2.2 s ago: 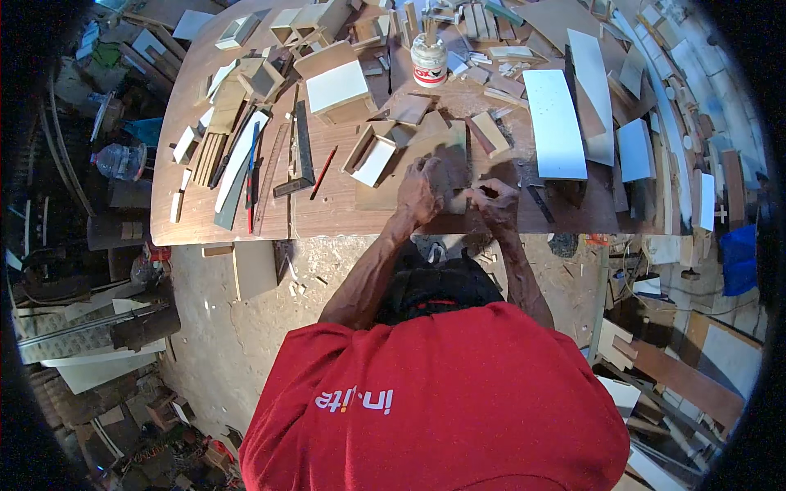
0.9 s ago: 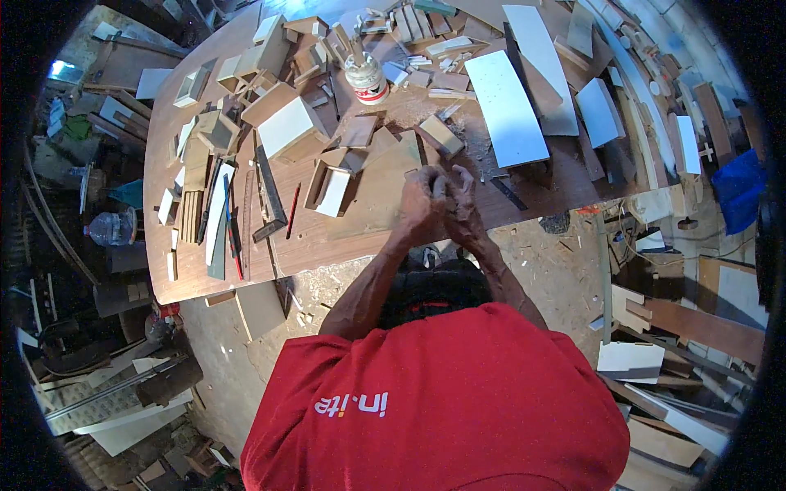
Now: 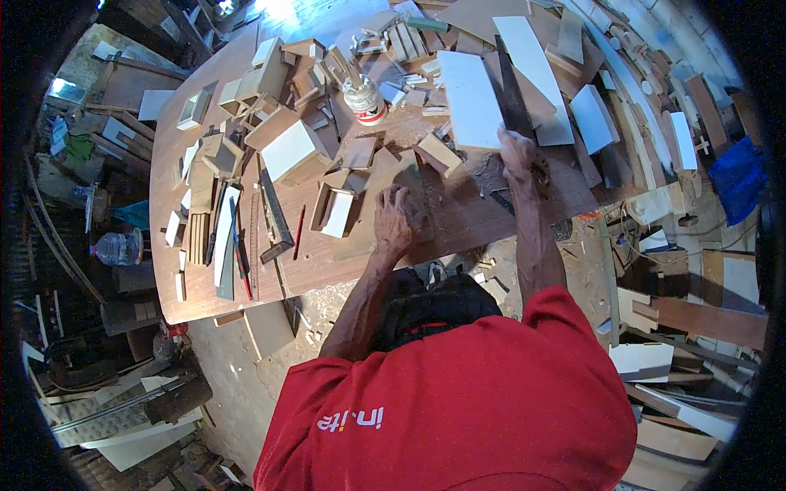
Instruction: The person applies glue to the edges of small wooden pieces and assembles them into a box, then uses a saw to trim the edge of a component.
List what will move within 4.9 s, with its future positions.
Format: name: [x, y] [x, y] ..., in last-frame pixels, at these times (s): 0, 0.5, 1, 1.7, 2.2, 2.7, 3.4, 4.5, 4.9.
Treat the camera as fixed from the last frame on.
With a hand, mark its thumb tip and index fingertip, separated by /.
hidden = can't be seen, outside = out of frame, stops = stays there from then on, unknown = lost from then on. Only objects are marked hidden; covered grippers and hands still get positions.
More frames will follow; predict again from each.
handsaw with wooden handle: [513, 104] [511, 113] [507, 115] [544, 180] [516, 233] [479, 259] [455, 279] [445, 286] [445, 286]
small thin wooden piece: hidden hidden [409, 197] [423, 194] [413, 211] [418, 202] [412, 220] [422, 199] [424, 198]
left hand: [421, 216]/[407, 191] [417, 218]/[399, 188] [418, 221]/[411, 193] [409, 212]/[415, 195] [413, 215]/[422, 208] [407, 208]/[410, 199] [404, 223]/[399, 202] [418, 215]/[419, 189] [418, 215]/[423, 192]
right hand: [500, 127]/[499, 132] [512, 158]/[525, 149] [507, 170]/[524, 164] [546, 249]/[547, 249] [522, 313]/[524, 315] [494, 332]/[495, 333] [478, 356]/[481, 358] [475, 355]/[473, 353] [471, 360]/[479, 341]

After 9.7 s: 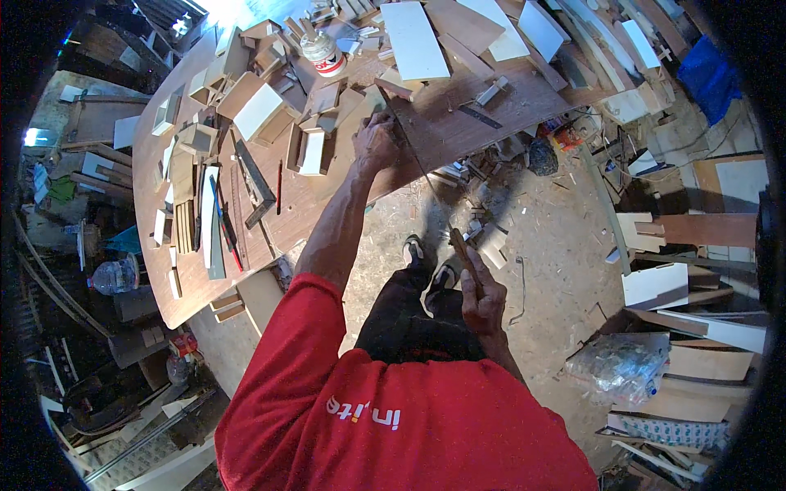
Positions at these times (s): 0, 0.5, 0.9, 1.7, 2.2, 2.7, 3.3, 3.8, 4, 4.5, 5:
right hand: [468, 274]/[474, 249] [468, 274]/[471, 248] [468, 273]/[471, 247] [465, 275]/[470, 248] [466, 271]/[469, 246] [465, 262]/[469, 235] [465, 256]/[467, 232] [464, 257]/[466, 233] [464, 257]/[467, 233] [460, 255]/[463, 233] [458, 251]/[463, 228]

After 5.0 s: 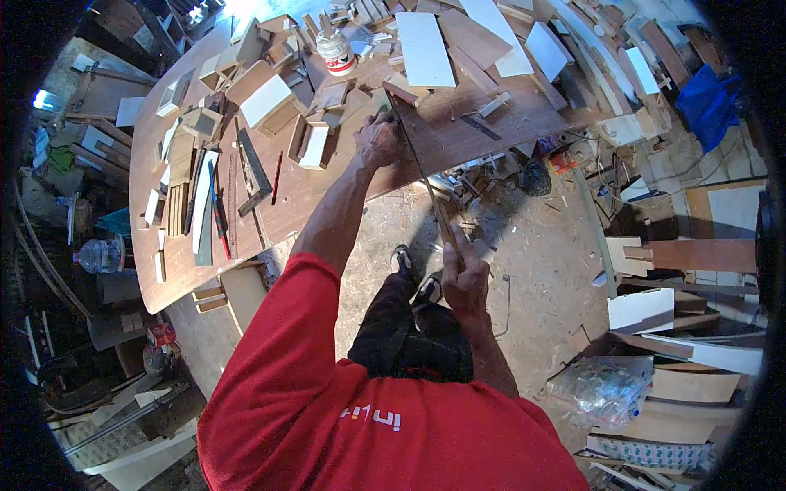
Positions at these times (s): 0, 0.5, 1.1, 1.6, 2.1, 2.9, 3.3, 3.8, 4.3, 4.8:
right hand: [451, 252]/[456, 231] [450, 250]/[455, 227] [448, 253]/[461, 229] [452, 253]/[463, 233] [452, 261]/[462, 240] [448, 260]/[459, 239] [449, 268]/[460, 247] [448, 262]/[456, 242] [448, 256]/[459, 234] [451, 272]/[462, 251]

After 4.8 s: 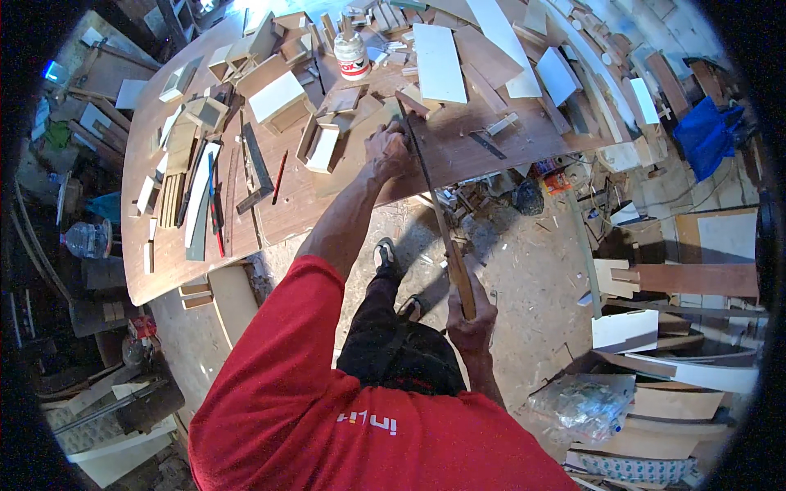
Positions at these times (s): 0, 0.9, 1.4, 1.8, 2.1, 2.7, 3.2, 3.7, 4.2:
right hand: [455, 285]/[467, 264] [450, 283]/[460, 264] [452, 273]/[462, 254] [449, 275]/[457, 257] [451, 276]/[458, 260] [453, 276]/[464, 256] [453, 293]/[461, 274] [453, 280]/[464, 261] [450, 268]/[462, 246]

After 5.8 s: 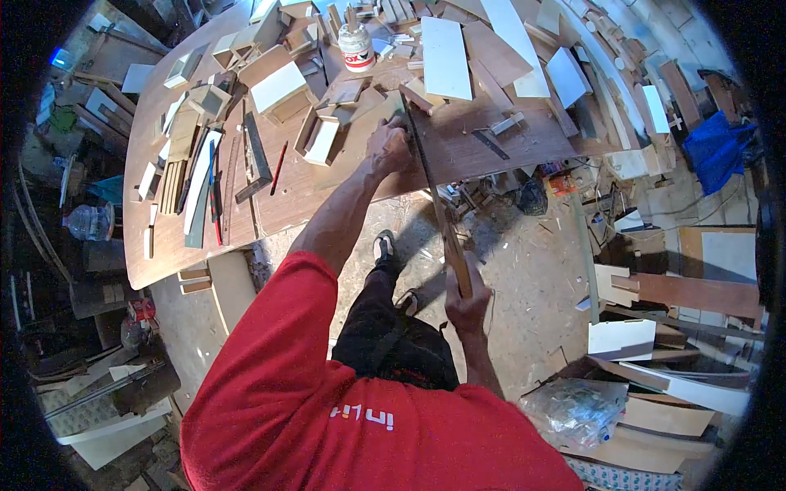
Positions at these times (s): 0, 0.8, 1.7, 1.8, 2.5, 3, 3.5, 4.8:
left hand: [404, 149]/[404, 140] [406, 147]/[406, 129] [404, 148]/[405, 139] [404, 147]/[406, 134] [404, 140]/[398, 103] [408, 146]/[411, 133] [405, 147]/[407, 136] [400, 147]/[405, 139]
right hand: [453, 274]/[463, 256] [450, 282]/[461, 264] [445, 286]/[456, 269] [448, 288]/[456, 273] [444, 267]/[454, 249] [449, 285]/[459, 266] [447, 269]/[457, 251] [443, 280]/[456, 259]

